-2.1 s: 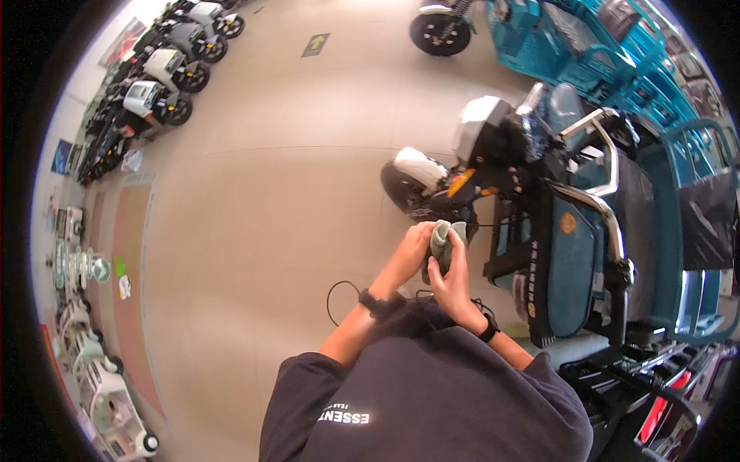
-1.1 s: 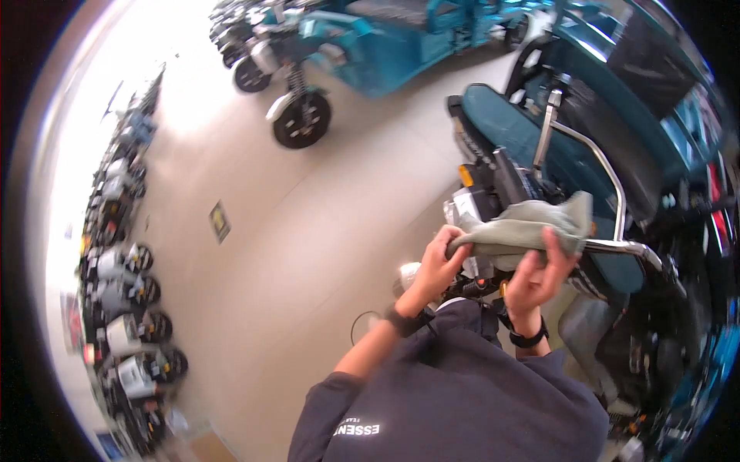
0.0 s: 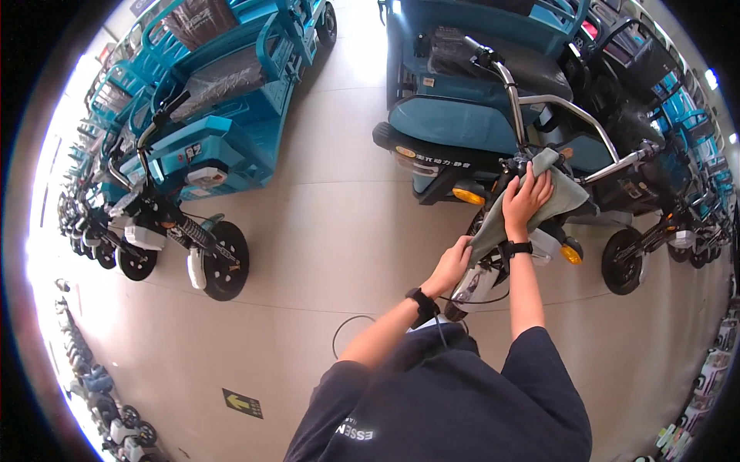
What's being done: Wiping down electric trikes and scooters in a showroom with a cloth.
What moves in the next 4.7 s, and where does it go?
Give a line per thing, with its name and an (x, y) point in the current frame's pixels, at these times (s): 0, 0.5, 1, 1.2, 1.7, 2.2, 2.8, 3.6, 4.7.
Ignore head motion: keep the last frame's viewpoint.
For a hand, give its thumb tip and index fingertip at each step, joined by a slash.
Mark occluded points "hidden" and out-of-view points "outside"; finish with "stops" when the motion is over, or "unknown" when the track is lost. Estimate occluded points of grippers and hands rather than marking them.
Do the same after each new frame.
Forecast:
grey-green cloth: (526, 203) (459, 136) (467, 127) (460, 125) (416, 137) (425, 138) (430, 142) (405, 133) (454, 150)
left hand: (470, 246)/(471, 238) (397, 170)/(399, 155) (439, 136)/(449, 118) (424, 112)/(434, 103) (429, 135)/(429, 140) (445, 128)/(448, 130) (449, 128)/(447, 135) (417, 123)/(423, 128) (469, 132)/(478, 140)
right hand: (520, 177)/(531, 163) (454, 120)/(472, 107) (456, 111)/(461, 108) (440, 106)/(444, 107) (389, 122)/(396, 112) (407, 132)/(426, 121) (404, 136)/(430, 130) (391, 126)/(414, 133) (465, 132)/(488, 136)

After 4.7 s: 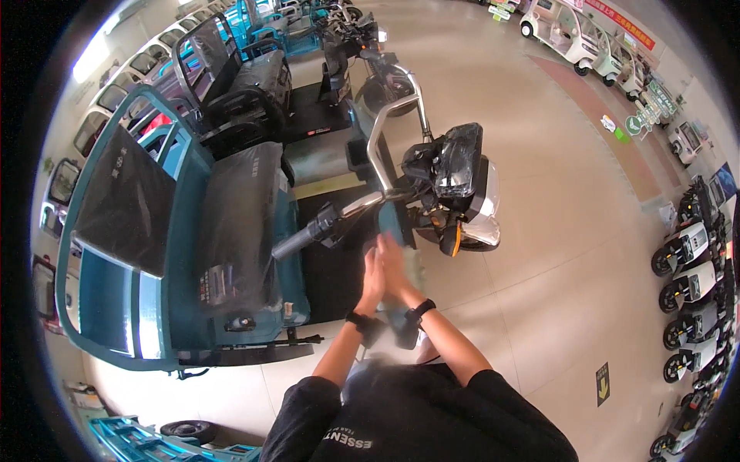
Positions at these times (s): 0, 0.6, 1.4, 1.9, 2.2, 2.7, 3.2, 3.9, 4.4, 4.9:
grey-green cloth: (399, 268) (400, 284) (378, 280) (387, 273) (395, 269) (400, 301) (398, 286) (387, 234) (385, 238) (399, 272)
left hand: (377, 254)/(374, 245) (384, 294)/(384, 292) (363, 268)/(368, 271) (375, 252)/(376, 258) (383, 263)/(379, 269) (397, 302)/(387, 304) (386, 283)/(382, 292) (373, 233)/(375, 233) (384, 250)/(375, 247) (399, 289)/(390, 283)
right hand: (372, 259)/(378, 234) (380, 298)/(398, 271) (360, 300)/(364, 268) (369, 289)/(377, 259) (373, 288)/(382, 260) (393, 327)/(397, 300) (382, 309)/(394, 281) (366, 257)/(376, 223) (370, 260)/(384, 227) (387, 296)/(404, 269)

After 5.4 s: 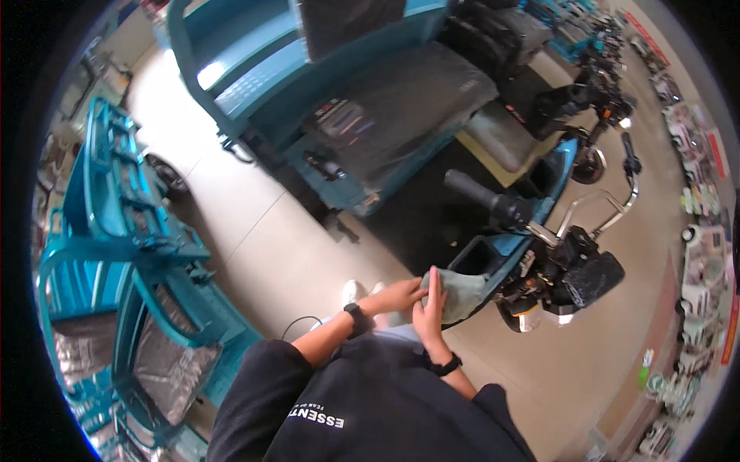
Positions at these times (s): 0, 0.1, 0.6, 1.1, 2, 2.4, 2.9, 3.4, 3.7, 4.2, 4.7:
grey-green cloth: (453, 293) (435, 282) (315, 249) (300, 190) (194, 167) (192, 80) (200, 65) (186, 49) (176, 43) (170, 38) (171, 32)
left hand: (426, 291)/(420, 289) (406, 275)/(399, 272) (302, 235)/(301, 230) (290, 193)/(288, 190) (191, 166)/(194, 165) (186, 83)/(183, 78) (204, 68)/(209, 61) (187, 53)/(193, 46) (176, 46)/(183, 42) (169, 36)/(177, 35) (173, 31)/(177, 30)
right hand: (421, 299)/(436, 270) (397, 284)/(406, 251) (326, 256)/(315, 230) (314, 197)/(310, 174) (206, 160)/(197, 149) (194, 95)/(187, 87) (201, 81)/(207, 64) (185, 63)/(190, 49) (175, 58)/(179, 43) (165, 55)/(170, 38) (166, 44)/(171, 31)

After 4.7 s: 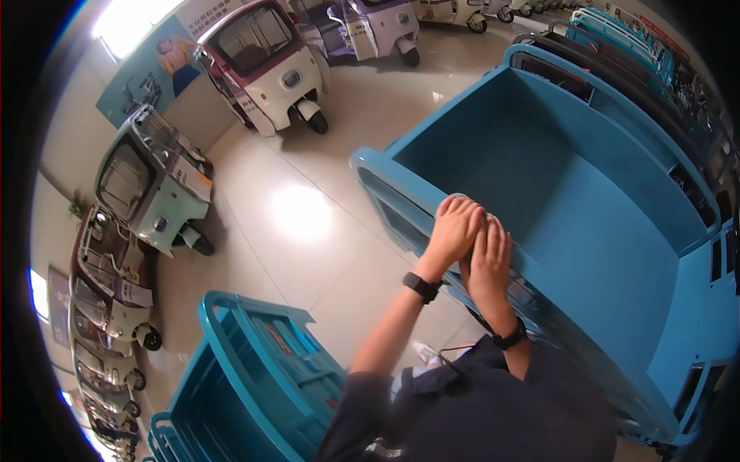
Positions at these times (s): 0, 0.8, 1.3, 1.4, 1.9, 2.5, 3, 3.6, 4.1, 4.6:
grey-green cloth: (467, 214) (431, 188) (410, 174) (412, 174) (394, 180) (380, 187) (379, 202) (412, 226) (482, 275) (494, 275)
left hand: (478, 215)/(479, 211) (429, 171)/(432, 174) (407, 164)/(408, 168) (406, 165)/(407, 169) (371, 172)/(384, 169) (363, 195)/(378, 182) (357, 209)/(369, 202) (388, 231)/(414, 218) (465, 278)/(499, 269) (482, 281)/(512, 271)
right hand: (463, 250)/(481, 218) (414, 203)/(431, 173) (387, 196)/(405, 163) (386, 196)/(406, 163) (360, 188)/(376, 166) (358, 197)/(362, 185) (369, 214)/(375, 206) (404, 227)/(413, 218) (471, 279)/(488, 272) (477, 278)/(494, 274)

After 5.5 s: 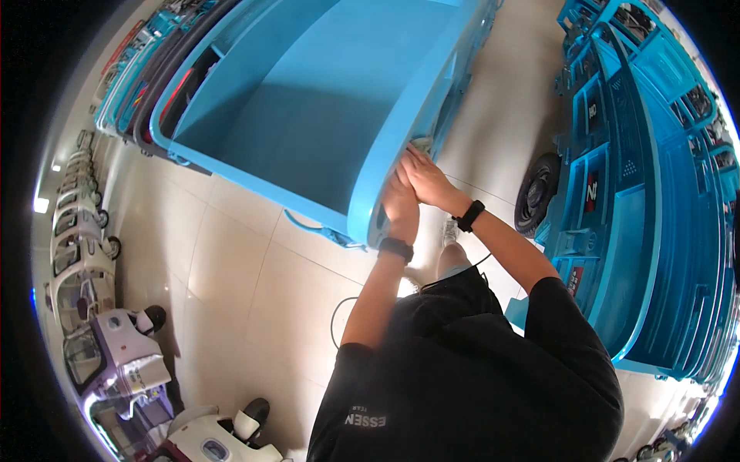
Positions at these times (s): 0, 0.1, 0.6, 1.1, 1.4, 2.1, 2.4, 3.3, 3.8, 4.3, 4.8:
grey-green cloth: (420, 149) (415, 155) (407, 184) (398, 202) (412, 165) (437, 102) (438, 98) (389, 190) (394, 221) (528, 230) (525, 279)
left hand: (405, 181)/(396, 156) (404, 189)/(396, 164) (398, 224)/(390, 198) (400, 233)/(383, 217) (408, 197)/(393, 186) (434, 137)/(422, 110) (438, 136)/(427, 110) (406, 226)/(385, 204) (410, 232)/(400, 212) (515, 232)/(519, 219) (518, 260)/(523, 258)
right hand: (405, 175)/(397, 156) (405, 185)/(396, 164) (399, 225)/(387, 200) (399, 223)/(385, 205) (408, 184)/(393, 169) (434, 116)/(428, 99) (438, 115)/(432, 99) (399, 209)/(386, 197) (414, 229)/(404, 225) (537, 226)/(535, 226) (523, 270)/(527, 265)

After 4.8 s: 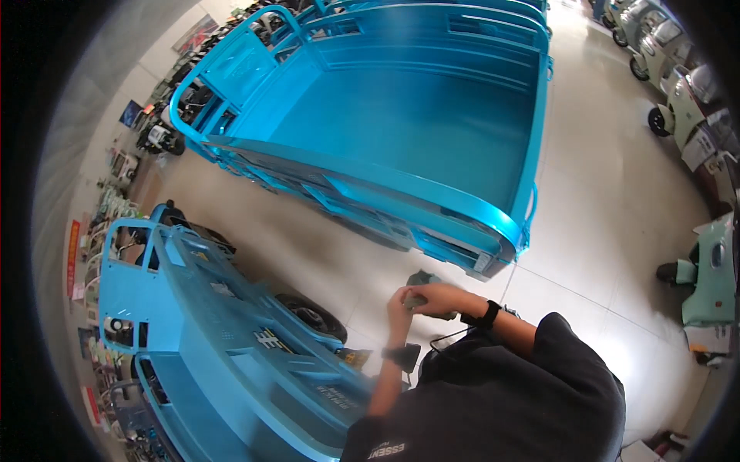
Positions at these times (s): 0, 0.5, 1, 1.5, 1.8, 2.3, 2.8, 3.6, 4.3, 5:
grey-green cloth: (428, 293) (446, 318) (466, 235) (457, 210) (462, 213) (458, 203) (387, 175) (280, 156) (246, 141) (223, 143)
left hand: (411, 295)/(411, 288) (441, 320)/(444, 307) (439, 246)/(434, 232) (450, 211)/(453, 197) (451, 196)/(449, 185) (431, 176)/(431, 170) (357, 153)/(360, 150) (255, 142)/(259, 140) (229, 135)/(230, 131) (213, 145)/(213, 141)
right hand: (412, 309)/(411, 298) (433, 305)/(426, 291) (506, 217)/(503, 199) (453, 231)/(459, 192) (456, 223)/(476, 179) (450, 209)/(459, 174) (372, 180)/(377, 159) (270, 153)/(270, 147) (240, 142)/(239, 137) (221, 145)/(220, 139)

